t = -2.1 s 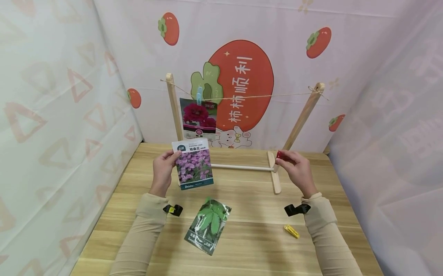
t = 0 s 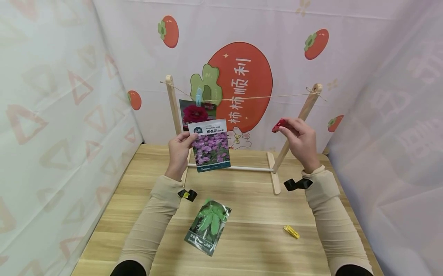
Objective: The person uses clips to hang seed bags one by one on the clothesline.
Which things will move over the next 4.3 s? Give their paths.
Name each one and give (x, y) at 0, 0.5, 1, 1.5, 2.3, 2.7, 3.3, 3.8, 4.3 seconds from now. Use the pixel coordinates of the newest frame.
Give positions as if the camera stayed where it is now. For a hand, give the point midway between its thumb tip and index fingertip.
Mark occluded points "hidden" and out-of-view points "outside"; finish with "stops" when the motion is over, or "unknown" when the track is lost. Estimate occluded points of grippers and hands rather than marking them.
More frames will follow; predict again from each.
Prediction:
purple flower seed bag: (210, 146) (217, 144) (223, 141) (229, 140) (236, 129) (238, 128) stops
red clip: (279, 126) (274, 115) (267, 105) (256, 95) (243, 100) stops
left hand: (195, 134) (204, 131) (210, 127) (217, 126) (223, 115) (224, 113) (222, 115) (219, 116) (216, 122)
right hand: (281, 124) (279, 111) (270, 98) (260, 88) (243, 91) (242, 92) (241, 94) (244, 96) (251, 107)

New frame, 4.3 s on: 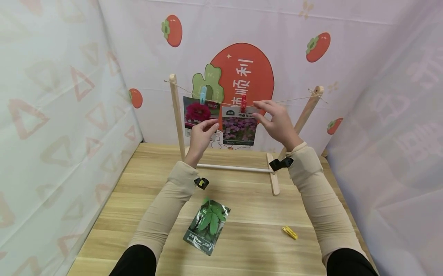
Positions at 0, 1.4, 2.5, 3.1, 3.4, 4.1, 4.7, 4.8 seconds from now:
left hand: (219, 121) (214, 141) (209, 157) (207, 163) (206, 168) (207, 180) (209, 190) (210, 192)
right hand: (253, 108) (265, 140) (276, 163) (276, 172) (277, 179) (280, 192) (281, 202) (282, 203)

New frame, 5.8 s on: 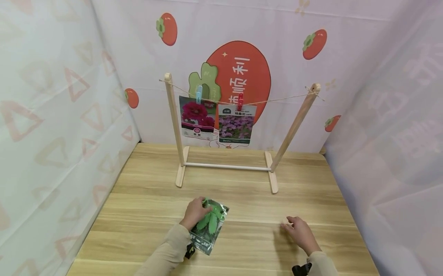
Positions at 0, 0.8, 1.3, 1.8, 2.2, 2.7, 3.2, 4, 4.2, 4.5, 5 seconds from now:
green leaf seed bag: (207, 226) (209, 226) (208, 225) (207, 225) (206, 225) (206, 218) (209, 205) (213, 193) (213, 191) (214, 185) (217, 176)
yellow clip: (287, 230) (285, 229) (281, 228) (279, 227) (279, 227) (279, 223) (280, 209) (286, 197) (286, 195) (289, 189) (292, 181)
left hand: (208, 205) (209, 212) (205, 206) (205, 204) (205, 206) (204, 201) (202, 189) (205, 179) (206, 177) (208, 172) (210, 163)
right hand: (285, 223) (286, 235) (283, 233) (277, 230) (279, 233) (277, 227) (278, 212) (284, 199) (284, 195) (288, 190) (290, 183)

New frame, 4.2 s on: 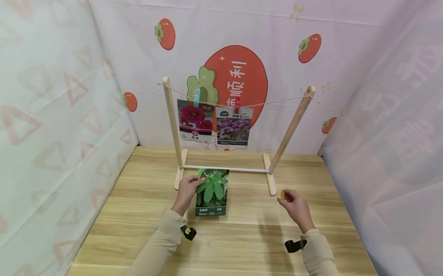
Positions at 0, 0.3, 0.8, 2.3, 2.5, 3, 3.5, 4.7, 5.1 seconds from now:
green leaf seed bag: (212, 192) (212, 187) (215, 178) (216, 152) (217, 150) (224, 146) (230, 144) (257, 141) (266, 137)
yellow clip: (283, 195) (286, 190) (289, 182) (291, 150) (293, 145) (290, 136) (287, 127) (286, 97) (280, 96)
left hand: (204, 179) (206, 174) (209, 165) (206, 140) (207, 137) (213, 133) (219, 133) (247, 129) (254, 124)
right hand: (282, 196) (285, 191) (287, 184) (291, 151) (292, 147) (292, 136) (289, 125) (289, 92) (283, 90)

